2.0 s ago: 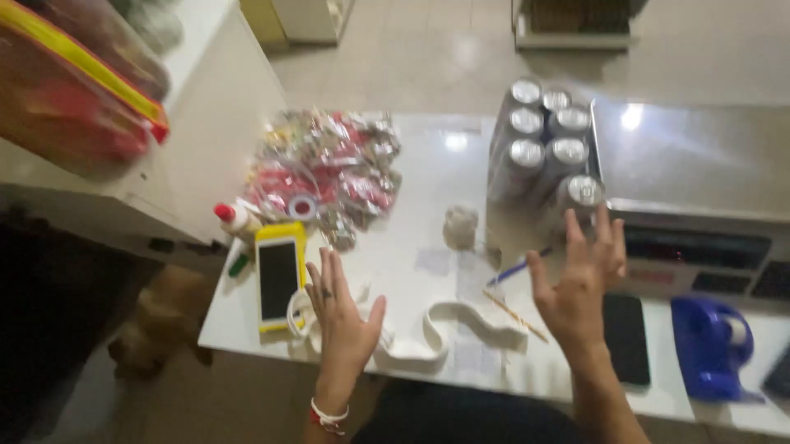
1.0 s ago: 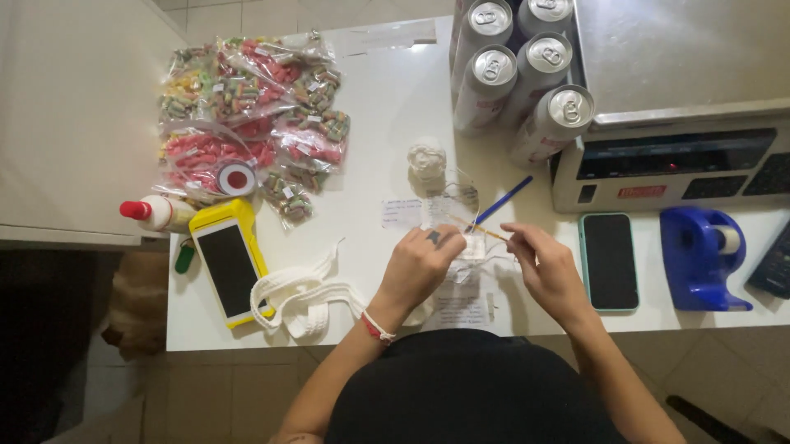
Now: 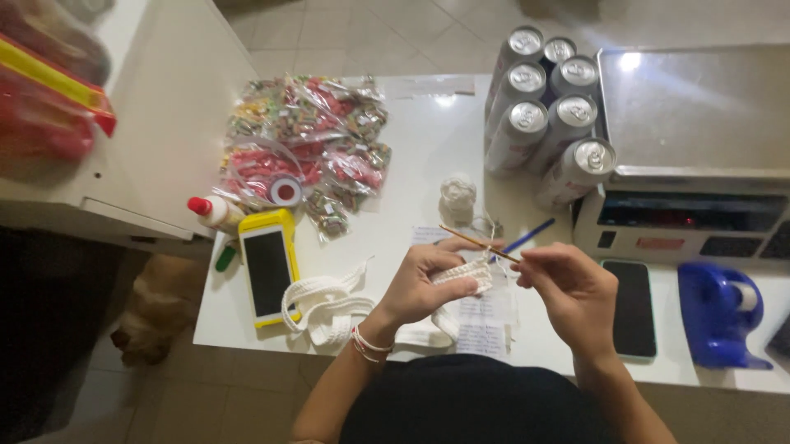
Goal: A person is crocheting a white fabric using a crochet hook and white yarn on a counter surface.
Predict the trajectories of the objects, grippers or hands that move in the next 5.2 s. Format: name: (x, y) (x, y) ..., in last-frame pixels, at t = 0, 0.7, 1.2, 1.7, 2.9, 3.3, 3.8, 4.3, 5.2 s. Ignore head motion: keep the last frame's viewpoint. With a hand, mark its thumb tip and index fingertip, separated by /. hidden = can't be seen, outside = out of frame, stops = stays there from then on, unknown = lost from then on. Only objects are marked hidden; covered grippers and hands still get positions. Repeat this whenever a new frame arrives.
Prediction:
gold crochet hook: (481, 244) (476, 261) (460, 271) (455, 285) (486, 194) (483, 200) (502, 201) (504, 206) (507, 238)
white crocheted fabric strip: (464, 275) (448, 290) (446, 290) (431, 302) (420, 241) (443, 224) (463, 232) (473, 231) (459, 251)
left hand: (484, 288)/(473, 294) (462, 296)/(488, 267) (456, 260)/(472, 263) (435, 268)/(454, 269) (458, 228)/(462, 191) (485, 232)/(477, 179) (439, 192)/(463, 166) (505, 255)/(497, 246) (497, 251)/(496, 227)
right hand: (518, 267)/(522, 252) (515, 283)/(516, 270) (487, 303)/(490, 269) (474, 277)/(479, 226) (499, 183)/(500, 185) (474, 203)/(487, 197) (482, 210)/(500, 203) (491, 209)/(507, 204) (486, 242)/(510, 234)

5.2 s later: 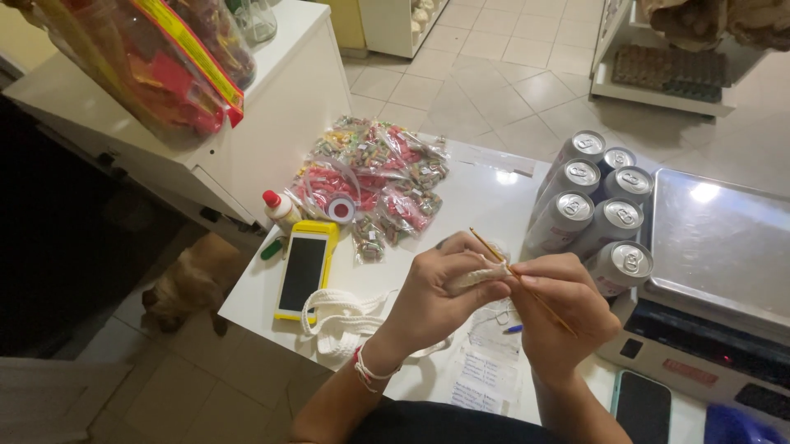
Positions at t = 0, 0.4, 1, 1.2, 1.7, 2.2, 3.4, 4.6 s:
gold crochet hook: (521, 280) (528, 281) (531, 269) (532, 268) (557, 264) (556, 265) (560, 262) (561, 259)
left hand: (510, 292)/(515, 272) (497, 280)/(508, 270) (496, 273)/(509, 274) (498, 278)/(507, 279) (501, 291)/(512, 277) (503, 289)/(518, 270) (498, 283)/(513, 258) (508, 283)/(517, 260)
right hand: (503, 283)/(525, 281) (512, 279)/(530, 276) (530, 272)/(533, 264) (532, 269)/(537, 264) (566, 263)/(575, 258) (552, 268)/(576, 254) (563, 261)/(573, 258) (559, 257)/(573, 255)

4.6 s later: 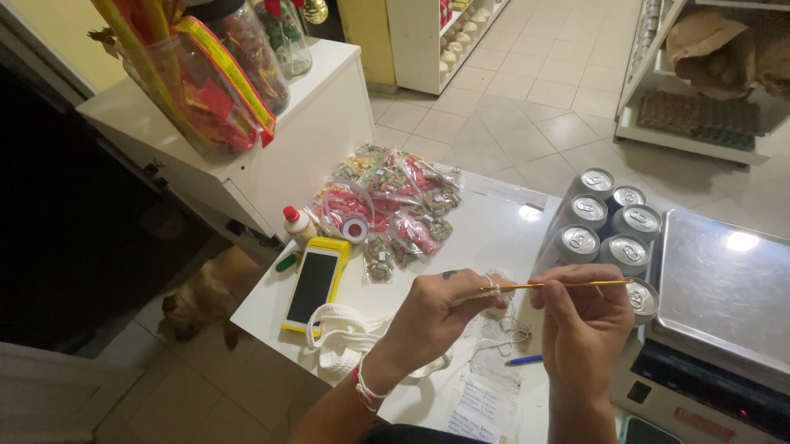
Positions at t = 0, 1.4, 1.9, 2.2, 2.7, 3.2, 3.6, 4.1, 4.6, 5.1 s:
gold crochet hook: (552, 285) (559, 290) (561, 292) (561, 293) (563, 292) (565, 288) (584, 298) (618, 338) (561, 350) (591, 344)
white crocheted fabric strip: (479, 296) (483, 305) (486, 307) (487, 308) (479, 305) (478, 305) (498, 312) (510, 312) (507, 316) (510, 310)
left hand: (501, 305)/(510, 283) (502, 316)/(514, 290) (512, 321)/(517, 297) (515, 325)/(520, 301) (507, 317)/(511, 293) (506, 318)/(497, 297) (507, 302)/(505, 297) (498, 290)/(506, 290) (516, 291)/(499, 300) (494, 299)/(506, 288)
right hand: (550, 283)/(563, 282) (554, 289)/(567, 288) (558, 291)/(569, 289) (557, 291)/(568, 291) (558, 289)/(568, 292) (564, 285)/(573, 289) (573, 294)/(608, 284) (601, 333)/(649, 349) (549, 348)/(593, 381) (595, 345)/(640, 371)

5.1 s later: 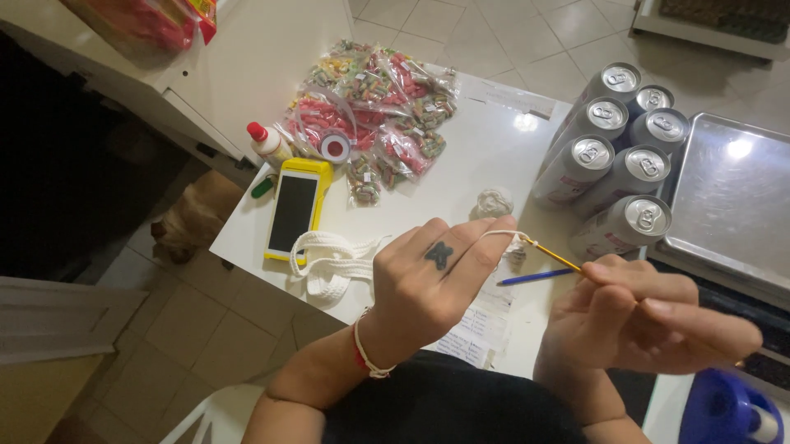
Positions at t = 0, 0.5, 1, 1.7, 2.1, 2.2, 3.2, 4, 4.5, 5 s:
gold crochet hook: (611, 286) (626, 299) (619, 322) (596, 310) (569, 260) (563, 256) (616, 235) (571, 242) (556, 286) (581, 253)
white crocheted fabric strip: (515, 250) (518, 250) (513, 247) (505, 248) (513, 256) (513, 259) (500, 264) (508, 271) (504, 248) (500, 267)
left hand: (496, 238)/(511, 222) (501, 238)/(512, 223) (510, 241)/(510, 229) (505, 240)/(498, 232) (524, 265)/(524, 243) (525, 270)/(530, 245) (511, 269)/(519, 257) (512, 282)/(522, 265) (502, 232)/(497, 237) (507, 279)/(517, 246)
right hand: (617, 289)/(667, 318) (623, 292)/(678, 322) (604, 309)/(661, 344) (594, 310)/(642, 338) (569, 271)/(608, 275) (583, 265)/(611, 265) (627, 223)/(642, 229) (589, 223)/(591, 233) (546, 295)/(593, 321) (597, 253)/(613, 248)

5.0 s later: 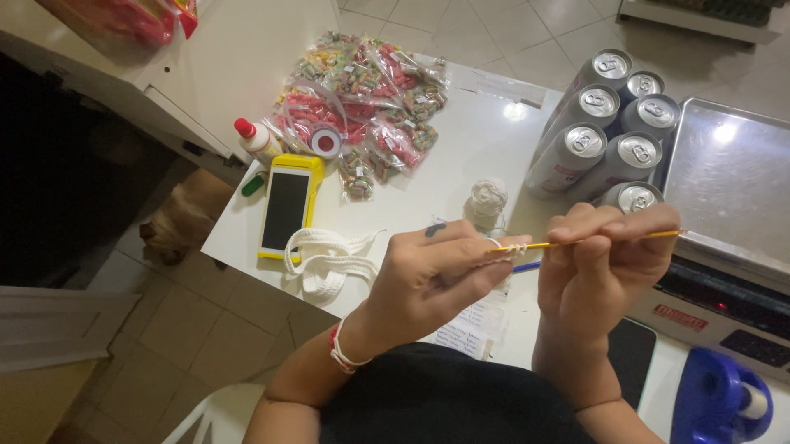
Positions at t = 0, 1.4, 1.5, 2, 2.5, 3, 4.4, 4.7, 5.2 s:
gold crochet hook: (580, 242) (545, 224) (554, 216) (621, 254) (627, 286) (556, 312) (587, 223) (572, 232) (524, 262)
white crocheted fabric strip: (499, 258) (471, 268) (478, 261) (497, 251) (503, 254) (491, 246) (495, 261) (500, 257) (494, 250)
left hand: (507, 270)/(516, 236) (490, 280)/(500, 271) (490, 266)/(491, 261) (486, 234)/(495, 227) (488, 238)/(503, 226) (491, 244)/(488, 225) (493, 266)/(503, 252) (501, 266)/(502, 251) (497, 245)/(500, 233)
right hand: (596, 241)/(611, 236) (559, 204)/(561, 209) (566, 204)/(576, 204) (618, 248)/(645, 253) (611, 279)/(656, 286) (557, 331)/(598, 344) (602, 213)/(608, 215) (587, 224)/(594, 223) (525, 278)/(540, 283)

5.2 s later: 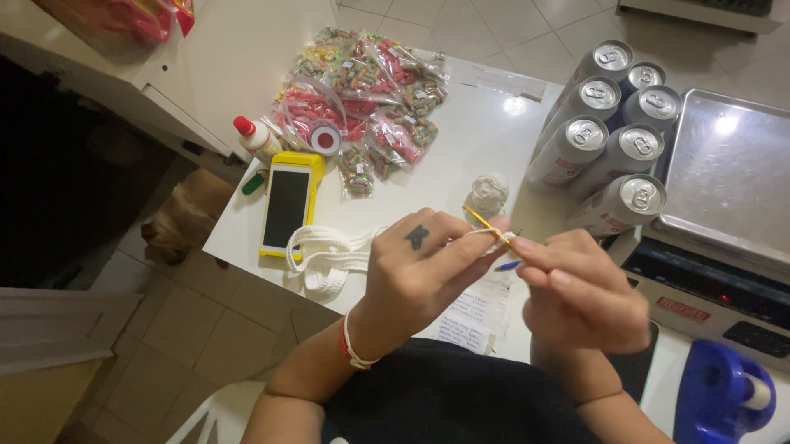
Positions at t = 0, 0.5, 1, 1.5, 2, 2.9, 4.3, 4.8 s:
gold crochet hook: (528, 257) (584, 233) (571, 236) (565, 218) (623, 253) (511, 256) (520, 264) (584, 235)
white crocheted fabric strip: (497, 244) (479, 274) (462, 293) (483, 251) (501, 243) (490, 235) (495, 235) (481, 272)
left hand: (500, 240)/(503, 227) (496, 288)/(496, 275) (486, 309)/(494, 305) (488, 255)/(486, 241) (501, 231)/(499, 229) (492, 236)/(485, 229) (492, 222)/(480, 233) (494, 278)/(498, 269)
right hand: (529, 273)/(544, 277) (595, 234)/(601, 226) (589, 227)/(588, 222) (576, 208)/(586, 209) (611, 246)/(641, 246) (507, 274)/(534, 286) (527, 279)/(541, 282) (596, 235)/(606, 226)

